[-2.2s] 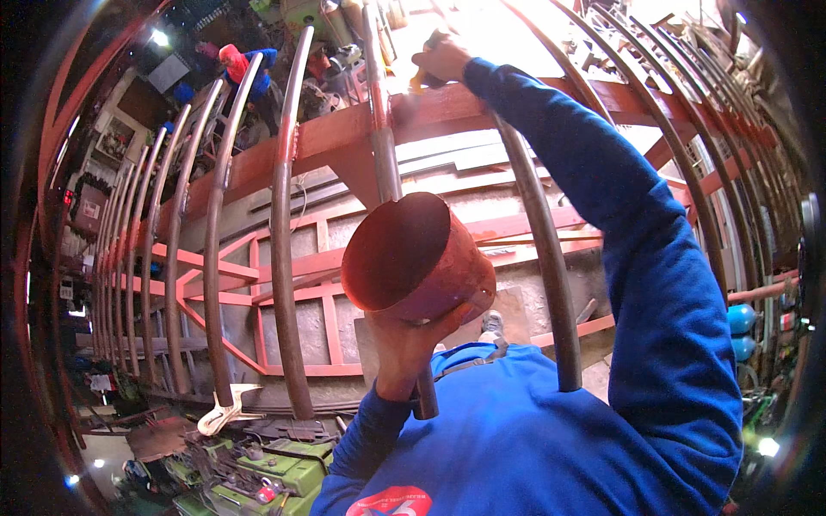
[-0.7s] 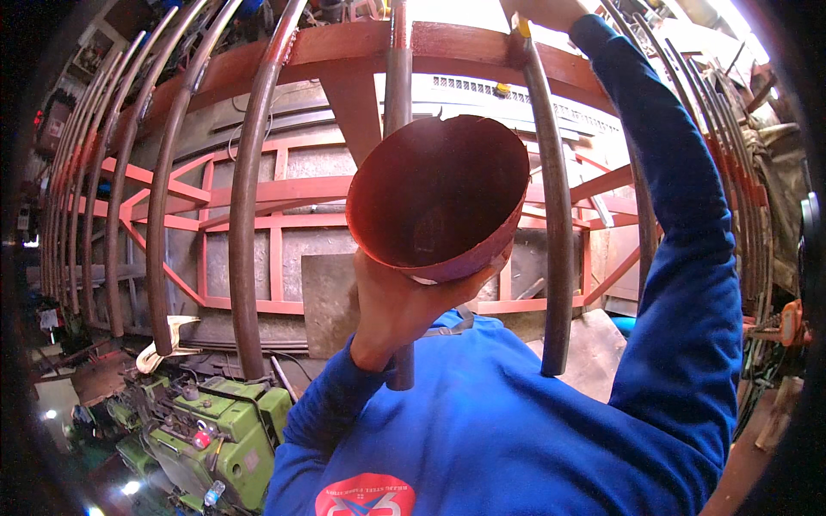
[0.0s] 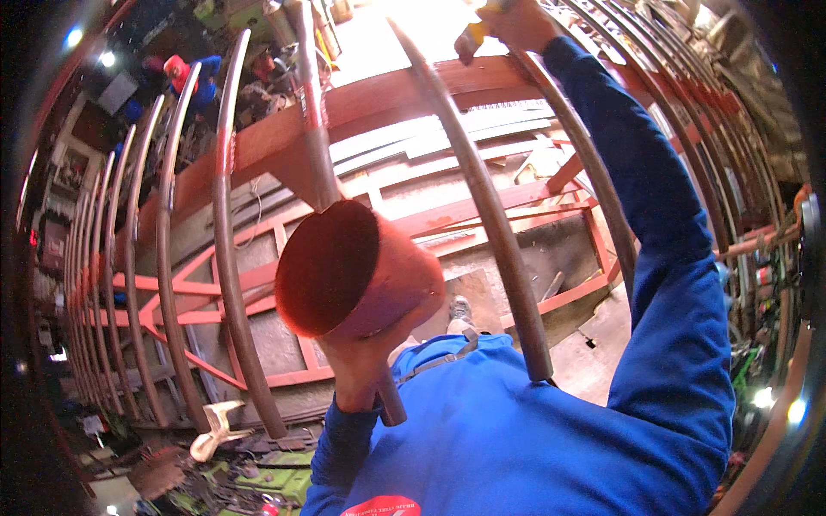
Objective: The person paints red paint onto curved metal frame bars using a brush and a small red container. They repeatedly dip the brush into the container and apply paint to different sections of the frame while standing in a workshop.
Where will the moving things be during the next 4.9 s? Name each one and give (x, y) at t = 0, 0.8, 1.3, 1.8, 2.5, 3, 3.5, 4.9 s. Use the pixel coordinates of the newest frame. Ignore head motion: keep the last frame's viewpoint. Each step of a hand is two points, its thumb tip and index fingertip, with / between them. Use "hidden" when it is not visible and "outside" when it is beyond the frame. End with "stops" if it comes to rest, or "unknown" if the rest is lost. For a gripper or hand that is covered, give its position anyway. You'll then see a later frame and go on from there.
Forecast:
red paint container: (357, 273) (322, 306) (310, 320) (301, 319) (286, 322) (312, 320) (365, 272) (374, 237)
yellow and black handled paintbrush: (479, 28) (435, 45) (466, 54) (426, 23) (427, 47) (467, 60) outside (442, 97)
left hand: (422, 316)/(333, 264) (359, 340)/(295, 298) (349, 352)/(285, 312) (335, 353)/(288, 315) (322, 357)/(265, 320) (351, 353)/(289, 316) (422, 305)/(352, 261) (427, 283)/(359, 237)
right hand: (469, 18)/(472, 18) (433, 25)/(445, 37) (462, 31)/(468, 35) (426, 29)/(429, 29) (431, 30)/(434, 40) (466, 43)/(475, 44) outside/(487, 2) (426, 116)/(429, 86)

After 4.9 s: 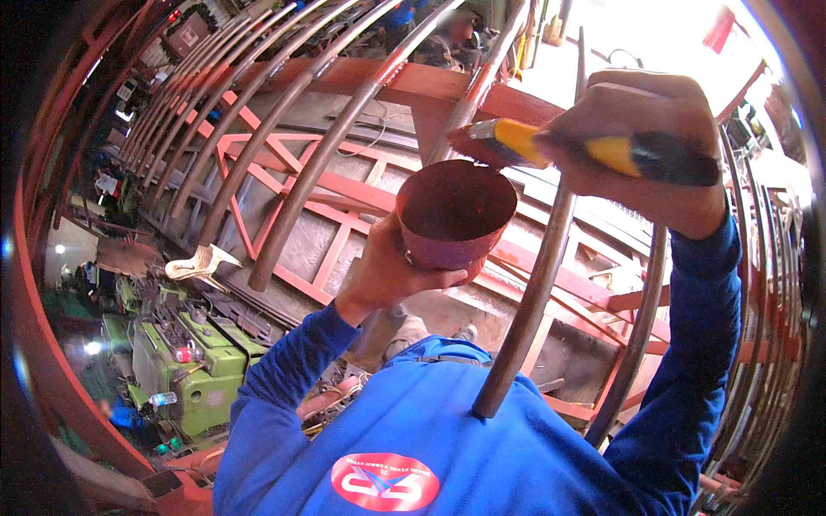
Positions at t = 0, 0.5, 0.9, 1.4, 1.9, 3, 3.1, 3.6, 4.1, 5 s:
red paint container: (454, 215) (455, 244) (470, 240) (457, 223) (470, 213) (478, 216) (481, 216) (481, 221) (485, 219) (472, 221)
yellow and black handled paintbrush: (568, 147) (486, 246) (494, 229) (522, 207) (547, 182) (604, 148) (598, 170) (579, 178) (595, 163) (586, 172)
left hand: (463, 279)/(444, 207) (459, 292)/(441, 190) (457, 290)/(445, 188) (467, 287)/(441, 197) (470, 276)/(451, 199) (470, 273)/(456, 188) (469, 273)/(455, 186) (472, 275)/(458, 206) (474, 273)/(461, 197) (469, 276)/(455, 201)
right hand: (549, 151)/(564, 133) (477, 262)/(486, 247) (489, 241)/(493, 223) (503, 226)/(506, 208) (523, 195)/(524, 168) (625, 160)/(620, 113) (616, 180)/(607, 128) (593, 200)/(572, 163) (619, 191)/(591, 121) (583, 167)/(592, 141)

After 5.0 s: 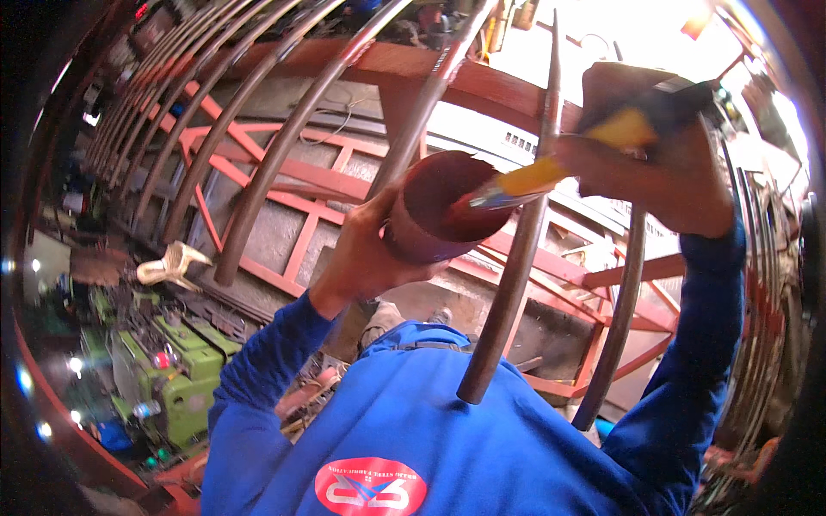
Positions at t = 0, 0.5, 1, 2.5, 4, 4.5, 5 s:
red paint container: (447, 206) (420, 243) (350, 255) (392, 248) (452, 274) (447, 279) (444, 275)
yellow and black handled paintbrush: (574, 155) (598, 103) (604, 112) (558, 78) (577, 81) (570, 84) (555, 92)
left hand: (445, 265)/(427, 185) (430, 296)/(414, 232) (366, 308)/(340, 241) (409, 307)/(388, 232) (441, 325)/(448, 218) (435, 316)/(450, 223) (431, 309)/(446, 220)
right hand: (572, 149)/(582, 122) (608, 113)/(609, 92) (616, 95)/(615, 107) (562, 48)/(572, 62) (562, 61)/(576, 58) (554, 72)/(565, 66) (538, 84)/(546, 77)

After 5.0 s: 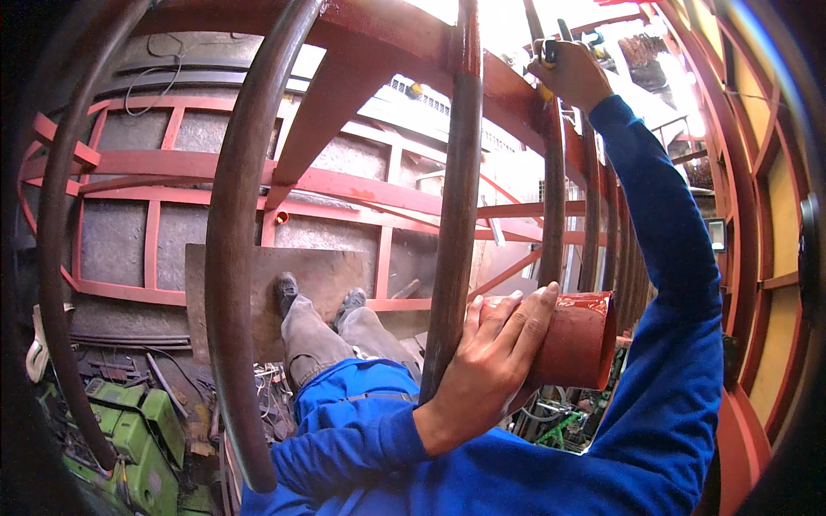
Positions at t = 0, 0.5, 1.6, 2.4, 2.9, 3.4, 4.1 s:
yellow and black handled paintbrush: (546, 84) (554, 80) (538, 85) (618, 125) (615, 128) (566, 77) (549, 70)
left hand: (532, 362)/(548, 287) (544, 362)/(553, 283) (541, 350)/(554, 291) (546, 355)/(560, 295) (551, 357)/(568, 301) (541, 353)/(559, 298) (541, 350)/(559, 292)
right hand: (531, 72)/(536, 63) (542, 63)/(546, 58) (529, 74)/(532, 69) (634, 112)/(634, 117) (636, 118)/(635, 118) (564, 57)/(568, 56) (531, 49)/(537, 40)

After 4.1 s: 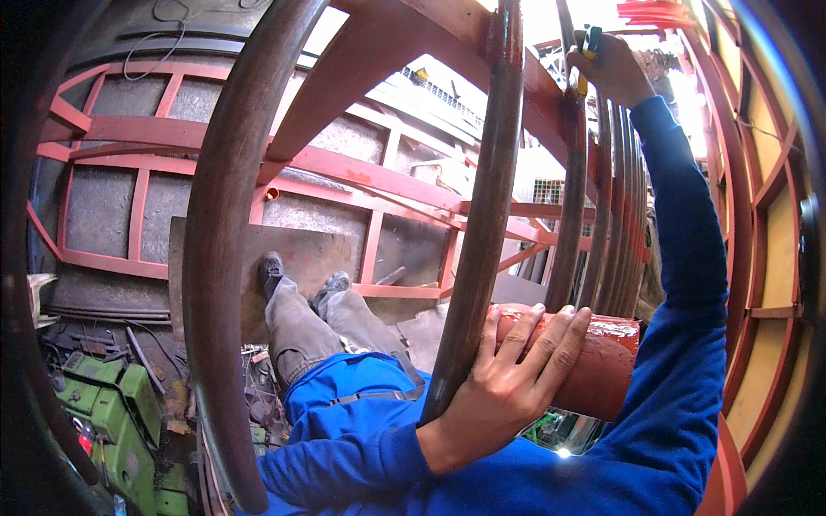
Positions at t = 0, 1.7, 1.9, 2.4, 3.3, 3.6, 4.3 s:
yellow and black handled paintbrush: (582, 77) (578, 75) (581, 77) (586, 92) (612, 151) (626, 144) (608, 141)
left hand: (552, 371)/(580, 316) (558, 377)/(582, 313) (559, 373)/(584, 311) (560, 384)/(577, 308) (544, 391)/(574, 307) (543, 388)/(567, 305) (537, 389)/(557, 317)
right hand: (568, 53)/(574, 44) (565, 55)/(569, 47) (568, 53)/(572, 47) (572, 72)/(573, 70) (627, 156)/(622, 157) (635, 141)/(636, 138) (621, 143)/(620, 141)

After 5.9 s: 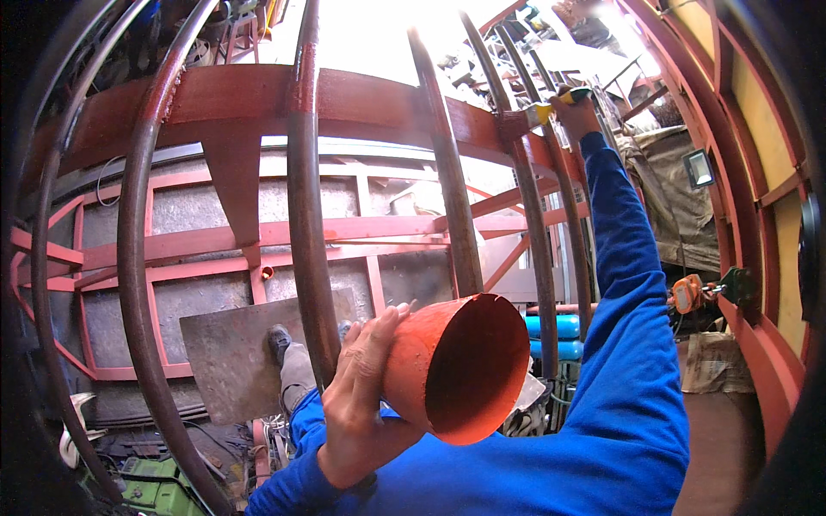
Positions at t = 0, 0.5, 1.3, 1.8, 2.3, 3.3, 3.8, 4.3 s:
red paint container: (454, 368) (454, 373) (458, 369) (460, 368) (468, 362) (464, 354) stops
yellow and black handled paintbrush: (542, 112) (493, 91) (505, 95) (485, 113) (512, 129) (520, 129) (513, 108) (512, 106)
left hand: (438, 388)/(389, 314) (440, 392)/(386, 321) (450, 398)/(394, 315) (446, 391)/(394, 310) (446, 393)/(404, 306) (443, 387)/(399, 300) (447, 386)/(395, 300) (439, 387)/(402, 298)
right hand: (545, 98)/(549, 92) (488, 95)/(496, 88) (491, 85)/(500, 81) (478, 117)/(483, 110) (498, 127)/(508, 126) (505, 122)/(512, 122) (499, 108)/(504, 107) (498, 112)/(505, 111)

